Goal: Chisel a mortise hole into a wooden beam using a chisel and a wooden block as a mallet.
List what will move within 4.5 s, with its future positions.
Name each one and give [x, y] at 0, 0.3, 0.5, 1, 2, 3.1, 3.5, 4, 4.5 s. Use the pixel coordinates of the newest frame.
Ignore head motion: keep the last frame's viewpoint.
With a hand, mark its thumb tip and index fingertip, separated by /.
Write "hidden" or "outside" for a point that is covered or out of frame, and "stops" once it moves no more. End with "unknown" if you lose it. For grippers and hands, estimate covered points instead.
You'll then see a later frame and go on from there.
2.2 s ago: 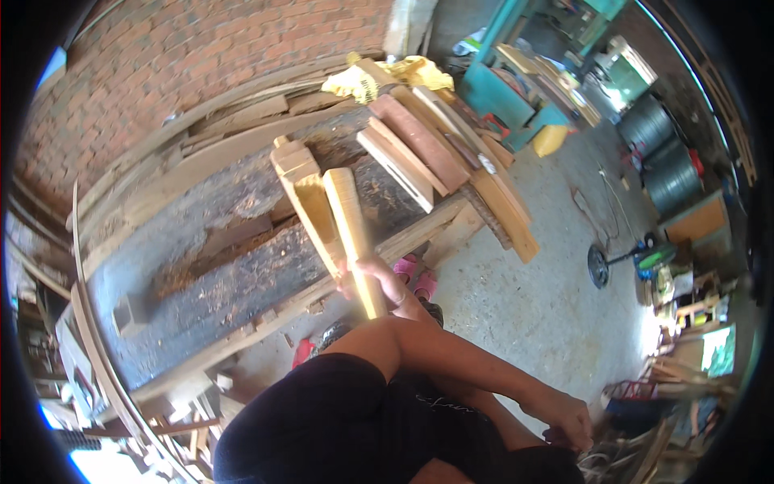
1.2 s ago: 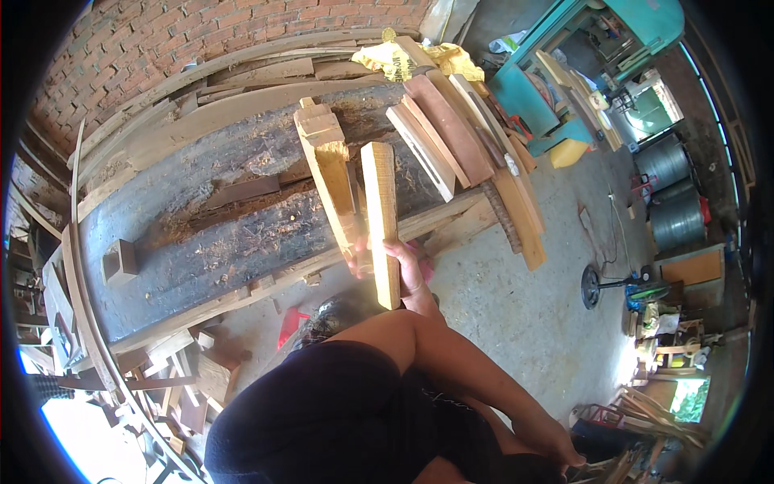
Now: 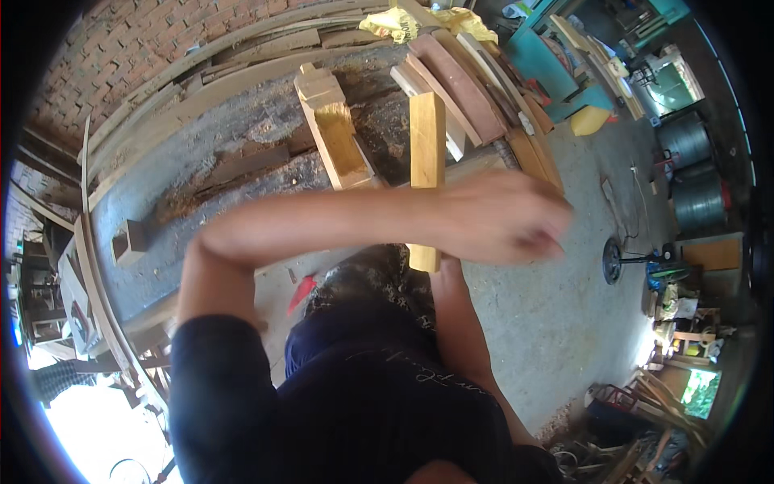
wooden block mallet: [427, 175] [426, 170] [423, 172] [442, 198] [385, 205] [402, 198] [482, 215] [461, 220] [502, 268]
wood-handled chisel: [377, 179] [377, 183] [376, 185] [381, 167] [357, 153] [352, 157] [371, 153] [387, 194] [387, 199]
left hand: [535, 251]/[531, 244] [372, 195]/[378, 167] [393, 205]/[400, 187] [416, 181]/[395, 177] [397, 180]/[380, 172] [383, 183]/[377, 175] [406, 155]/[388, 154] [427, 204]/[402, 201] [424, 207]/[397, 206]
right hand: [442, 200]/[409, 207] [447, 184]/[411, 197] [446, 193]/[405, 196] [423, 242]/[442, 227] [385, 242]/[404, 217] [399, 246]/[417, 226] [451, 244]/[470, 226] [446, 273]/[466, 252] [429, 286]/[451, 276]

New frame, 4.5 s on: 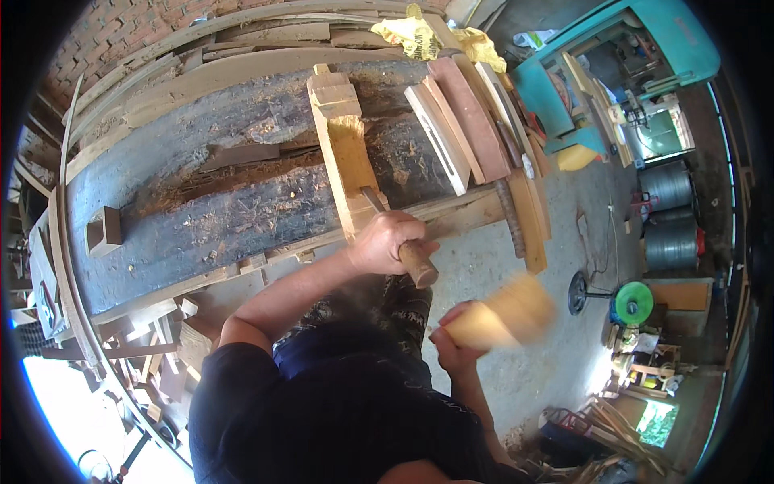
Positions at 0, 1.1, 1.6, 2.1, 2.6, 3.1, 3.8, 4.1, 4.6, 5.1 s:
wooden block mallet: [498, 319] [487, 264] [509, 276] [485, 262] [473, 271] [498, 276] [506, 317] [565, 298] [570, 391] [451, 265]
wood-handled chisel: [398, 236] [427, 218] [423, 225] [425, 223] [401, 219] [418, 219] [415, 231] [413, 235] [422, 230] [405, 217]
left hand: [434, 251]/[407, 245] [464, 223]/[445, 222] [456, 239]/[440, 238] [459, 231]/[442, 229] [428, 241]/[419, 232] [454, 227]/[432, 222] [446, 239]/[423, 238] [446, 248]/[429, 244] [458, 239]/[437, 237] [425, 244]/[426, 228]
right hand: [428, 327]/[449, 320] [460, 311]/[490, 292] [467, 296]/[489, 280] [454, 306]/[481, 279] [438, 301]/[464, 284] [445, 324]/[471, 301] [451, 320]/[476, 299] [498, 329]/[534, 299] [493, 354]/[520, 329] [428, 308]/[449, 299]

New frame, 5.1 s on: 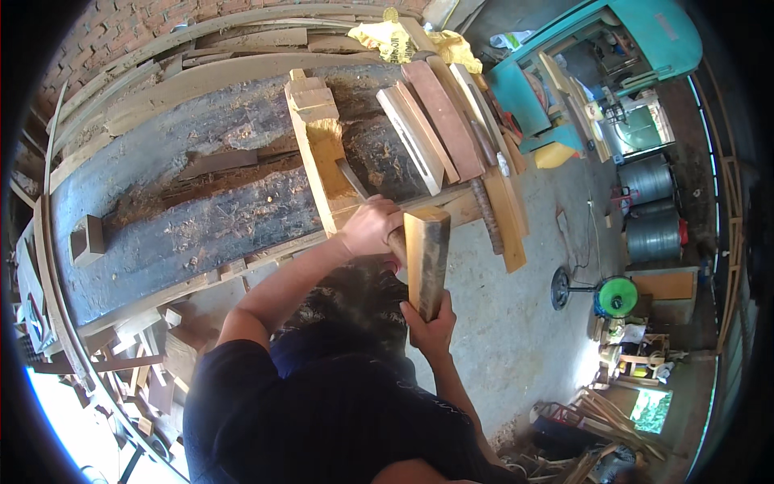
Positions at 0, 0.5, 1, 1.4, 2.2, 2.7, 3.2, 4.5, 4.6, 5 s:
wooden block mallet: [426, 263] [527, 275] [519, 286] [565, 366] [550, 274] [559, 278] [554, 312] [493, 276] [494, 293] [495, 296]
wood-handled chisel: [377, 218] [387, 191] [400, 222] [400, 212] [398, 218] [397, 212] [388, 222] [473, 239] [548, 265] [512, 252]
left hand: [399, 244]/[398, 228] [407, 209]/[410, 182] [433, 234]/[427, 216] [433, 217]/[421, 207] [436, 226]/[419, 217] [434, 221]/[414, 212] [425, 230]/[414, 224] [477, 264]/[501, 240] [554, 299]/[567, 277] [579, 448]/[602, 416]
right hand: [405, 307]/[426, 297] [510, 314]/[497, 279] [471, 323]/[498, 294] [477, 340]/[512, 322] [484, 315]/[518, 289] [485, 315]/[508, 295] [476, 327]/[510, 297] [464, 289]/[481, 285] [484, 285]/[492, 283] [477, 299]/[481, 294]

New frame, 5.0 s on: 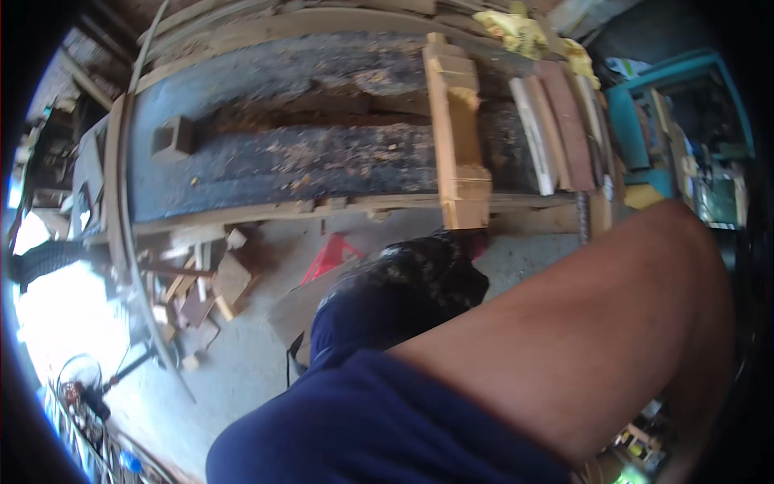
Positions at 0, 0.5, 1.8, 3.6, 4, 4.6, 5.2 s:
wooden block mallet: [572, 306] [572, 311] [583, 283] [479, 242] [488, 246] [641, 341] [533, 248]
wood-handled chisel: [608, 266] [574, 240] [503, 198] [461, 175] [484, 158] [492, 158] [491, 170]
left hand: [623, 465]/[642, 444] [583, 267]/[601, 258] [535, 217]/[524, 208] [494, 186]/[483, 183] [518, 176]/[506, 168] [519, 166]/[510, 162] [518, 179]/[508, 174]
right hand: [556, 304]/[557, 300] [551, 320]/[554, 313] [530, 304]/[555, 294] [467, 264]/[470, 257] [474, 257]/[482, 247] [584, 326]/[609, 297] [497, 270]/[517, 263]

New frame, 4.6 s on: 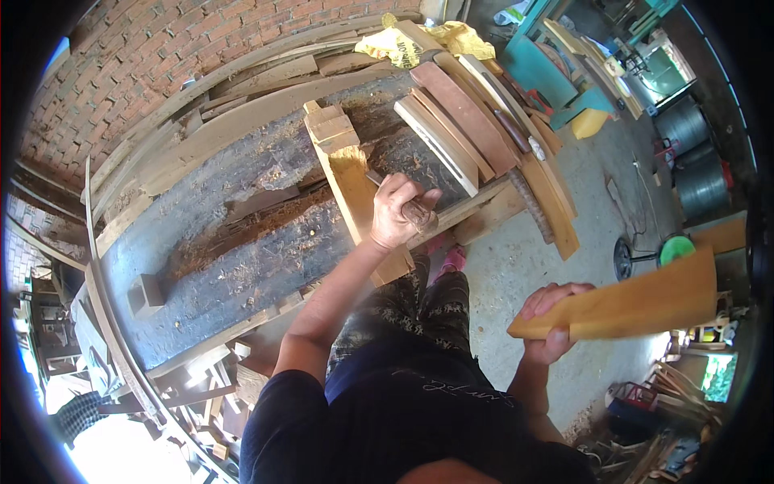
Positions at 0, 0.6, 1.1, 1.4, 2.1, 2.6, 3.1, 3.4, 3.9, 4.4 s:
wooden block mallet: [619, 307] [480, 260] [470, 247] [565, 257] [475, 230] [500, 230] [584, 249] [473, 216] [563, 237] [497, 249]
wood-handled chisel: [400, 201] [407, 209] [398, 212] [403, 216] [413, 181] [410, 197] [409, 208] [412, 184] [405, 197] [393, 218]
left hand: [430, 193]/[418, 196] [437, 204]/[424, 205] [437, 214]/[422, 211] [438, 218]/[420, 216] [435, 160]/[416, 170] [436, 185]/[423, 191] [444, 201]/[426, 206] [443, 173]/[428, 178] [438, 187]/[422, 195] [421, 213]/[408, 219]
right hand: [544, 324]/[566, 278] [454, 296]/[470, 281] [453, 288]/[470, 266] [506, 300]/[525, 270] [471, 275]/[485, 251] [471, 270]/[488, 251] [529, 286]/[549, 257] [475, 266]/[489, 240] [494, 279]/[526, 245] [478, 283]/[489, 271]

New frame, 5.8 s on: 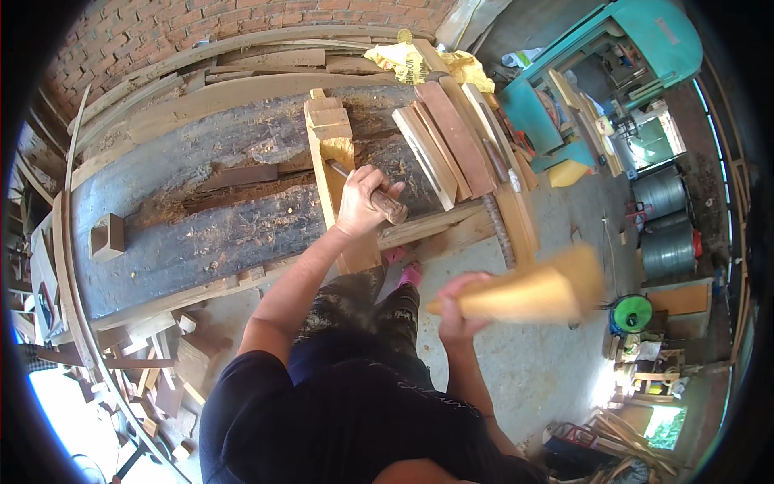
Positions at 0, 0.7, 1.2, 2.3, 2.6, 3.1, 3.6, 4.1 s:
wooden block mallet: [526, 294] [413, 232] [405, 229] [428, 270] [406, 262] [476, 279] [529, 309] [411, 262]
wood-handled chisel: [368, 191] [364, 200] [384, 219] [379, 228] [369, 249] [382, 228] [369, 229] [356, 214]
left hand: [400, 191]/[384, 192] [397, 206]/[383, 206] [414, 220]/[398, 218] [406, 232]/[391, 229] [399, 252]/[391, 244] [411, 223]/[394, 226] [399, 228]/[383, 231] [393, 237]/[378, 222]
right hand: [437, 289]/[459, 267] [404, 253]/[427, 242] [393, 261]/[413, 251] [406, 316]/[430, 293] [398, 319]/[427, 294] [414, 319]/[451, 291] [437, 327]/[459, 311] [393, 310]/[420, 288]

